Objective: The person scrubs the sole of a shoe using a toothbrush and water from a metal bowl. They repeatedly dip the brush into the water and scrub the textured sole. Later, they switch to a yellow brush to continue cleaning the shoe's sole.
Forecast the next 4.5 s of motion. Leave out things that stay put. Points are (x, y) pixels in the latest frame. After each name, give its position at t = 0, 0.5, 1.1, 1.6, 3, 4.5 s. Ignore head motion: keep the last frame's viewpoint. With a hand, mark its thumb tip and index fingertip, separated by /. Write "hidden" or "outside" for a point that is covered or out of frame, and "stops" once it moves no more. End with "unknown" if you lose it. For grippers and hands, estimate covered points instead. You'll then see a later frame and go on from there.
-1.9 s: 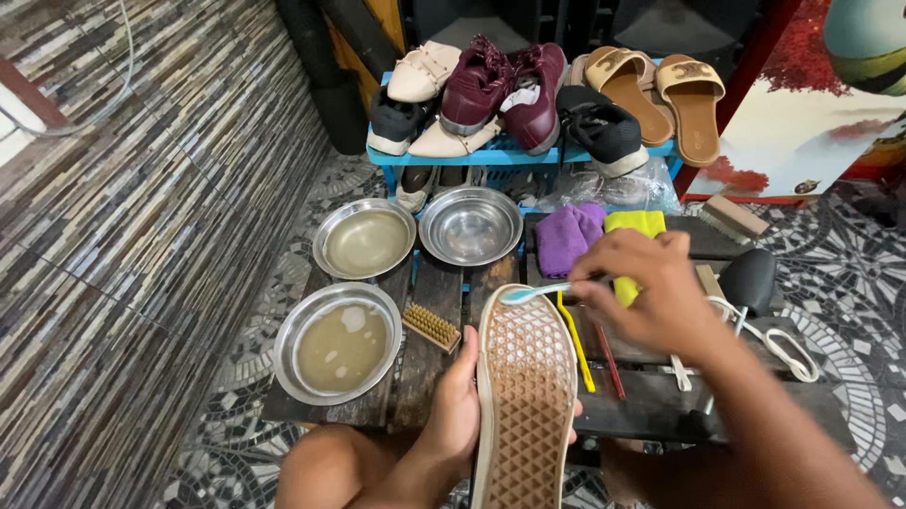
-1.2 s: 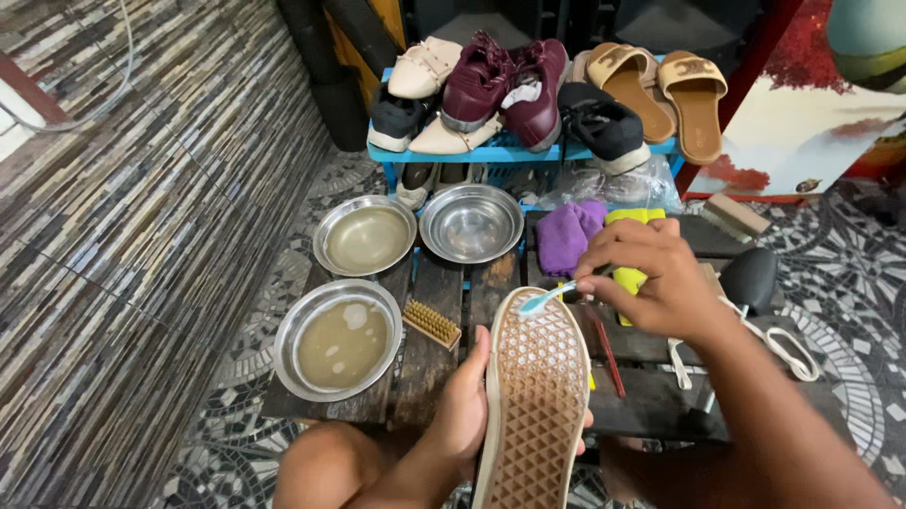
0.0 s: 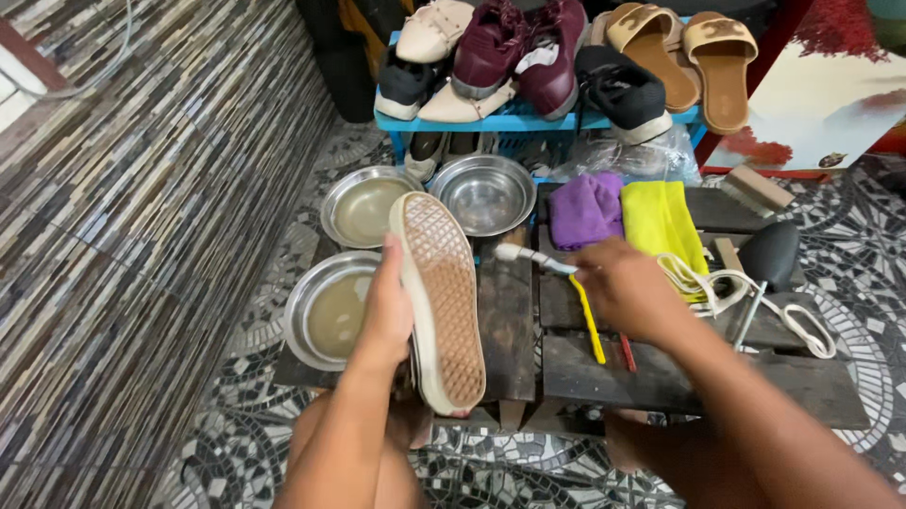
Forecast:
sneaker with brown waffle sole: (439, 303) (431, 290) (299, 297) (290, 304) (295, 298) (291, 297)
white and light blue toothbrush: (558, 266) (506, 284) (396, 288) (377, 303) (380, 293) (408, 277)
left hand: (401, 240)/(431, 236) (372, 239)/(437, 227) (247, 235)/(309, 228) (241, 250)/(300, 246) (239, 237)/(296, 234) (235, 235)/(296, 227)
right hand: (576, 276)/(573, 263) (522, 294)/(522, 286) (414, 282)/(411, 282) (398, 301)/(396, 300) (393, 300)/(393, 295) (439, 312)/(445, 306)

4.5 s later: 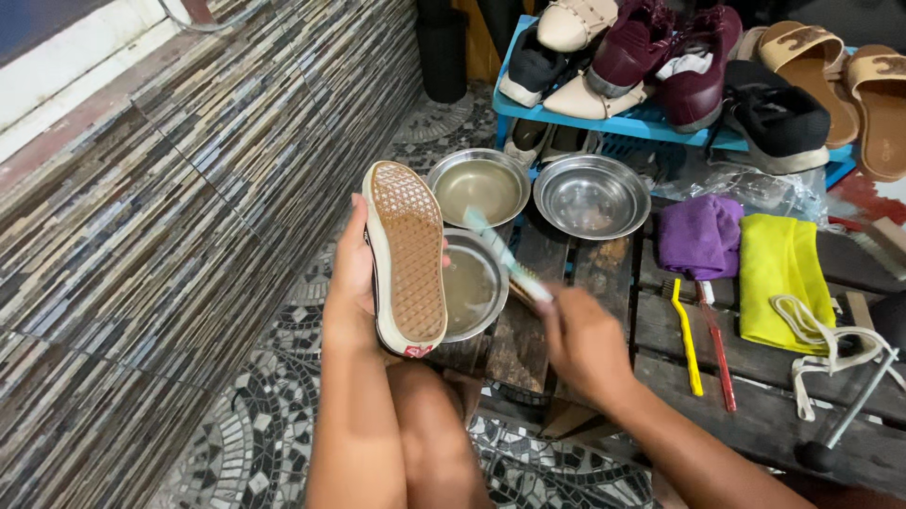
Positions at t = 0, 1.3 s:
sneaker with brown waffle sole: (406, 260) (549, 303)
white and light blue toothbrush: (512, 264) (649, 312)
left hand: (372, 191)/(421, 194) (535, 218)/(577, 233)
right hand: (539, 305)/(542, 301) (658, 355)/(659, 363)

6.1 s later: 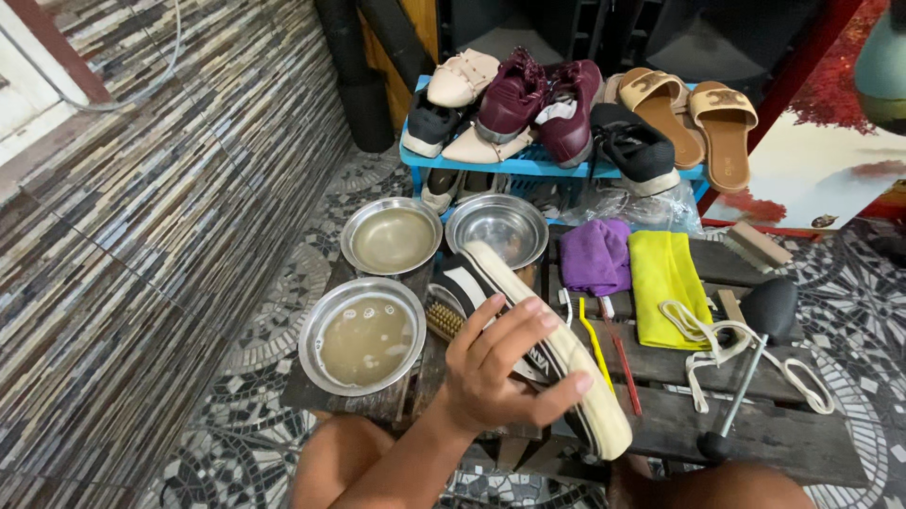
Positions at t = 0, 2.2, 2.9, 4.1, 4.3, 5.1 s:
sneaker with brown waffle sole: (535, 346) (442, 309) (399, 312) (325, 303) stops
yellow brush: (595, 346) (595, 346) (588, 332) (409, 235) (400, 231) (401, 227)
left hand: (575, 356)/(582, 372) (434, 301)/(409, 262) (319, 258)/(404, 248) (259, 247)/(325, 242) stops

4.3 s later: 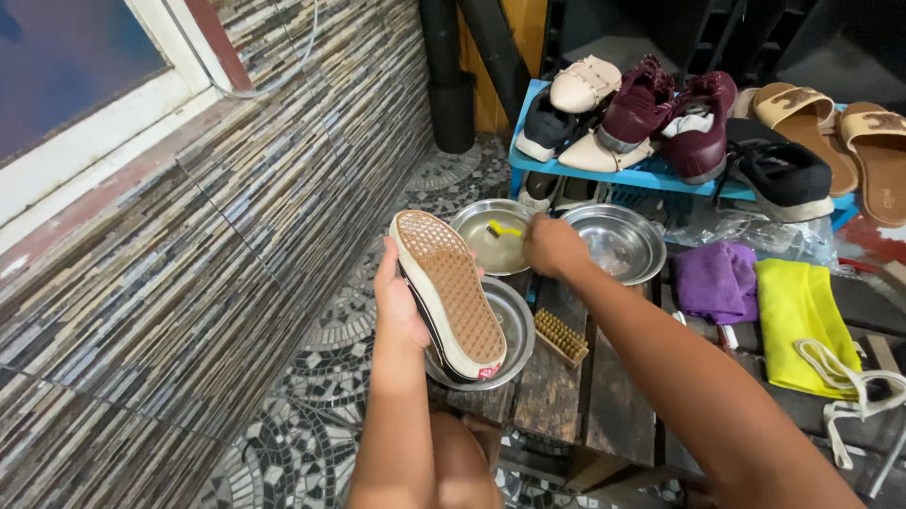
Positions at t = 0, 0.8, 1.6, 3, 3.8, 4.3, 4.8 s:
sneaker with brown waffle sole: (447, 297) (445, 296) (442, 301) (673, 482) (674, 497) (668, 501) (672, 505)
yellow brush: (515, 233) (525, 229) (528, 302) (765, 366) (772, 359) (753, 378) (756, 386)
left hand: (394, 237)/(453, 240) (392, 239)/(450, 240) (387, 245)/(448, 238) (647, 367)/(722, 434) (658, 381)/(727, 443) (653, 387)/(714, 437) (656, 390)/(711, 440)
right hand: (531, 241)/(541, 235) (537, 242)/(543, 258) (550, 304)/(552, 328) (717, 363)/(751, 376) (704, 349)/(757, 367) (691, 360)/(744, 375) (695, 362)/(745, 379)

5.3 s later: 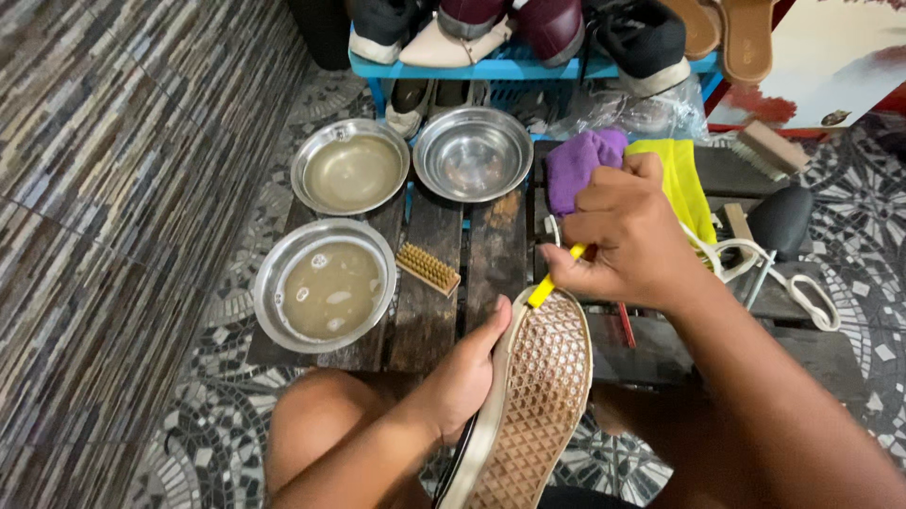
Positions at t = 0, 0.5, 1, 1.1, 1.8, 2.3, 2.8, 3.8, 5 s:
yellow brush: (561, 271) (534, 321) (555, 281) (532, 315) (540, 309) (540, 305) (551, 283) (551, 285) (567, 256)
right hand: (539, 253)/(586, 269) (518, 284)/(569, 294) (535, 260)/(582, 270) (518, 278)/(568, 288) (521, 277)/(571, 287) (524, 272)/(578, 284) (530, 266)/(577, 275) (540, 256)/(589, 274) (555, 232)/(605, 253)

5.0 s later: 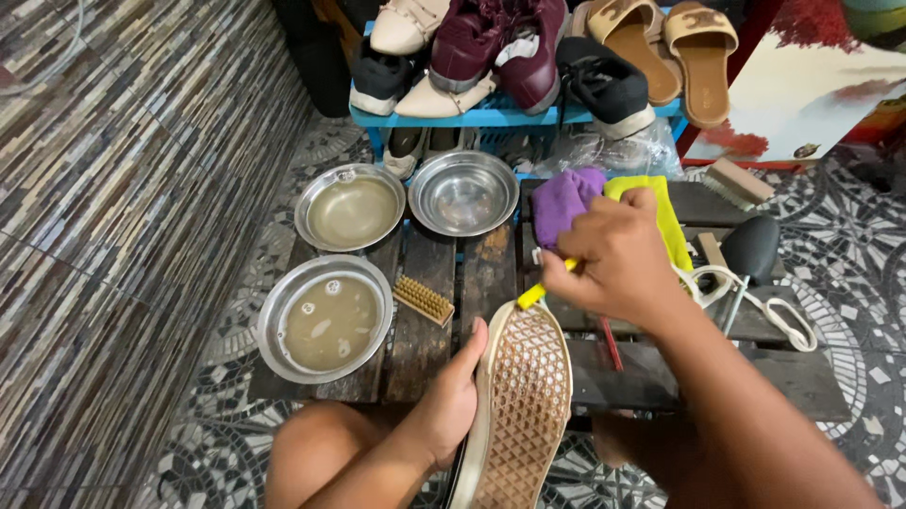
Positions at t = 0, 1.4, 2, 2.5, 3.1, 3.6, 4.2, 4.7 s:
yellow brush: (549, 281) (536, 293) (525, 308) (530, 304) (544, 290) (533, 311) (520, 316) (550, 274)
left hand: (485, 323)/(553, 347) (485, 325)/(551, 348) (488, 324)/(556, 350) (489, 328)/(546, 346) (487, 328)/(551, 349) (495, 328)/(553, 368) (484, 321)/(550, 343) (449, 310)/(544, 328)
right hand: (537, 259)/(583, 277) (525, 268)/(567, 288) (512, 280)/(556, 293) (519, 277)/(561, 289) (531, 264)/(573, 281) (514, 284)/(562, 293) (512, 285)/(552, 299) (526, 256)/(572, 283)

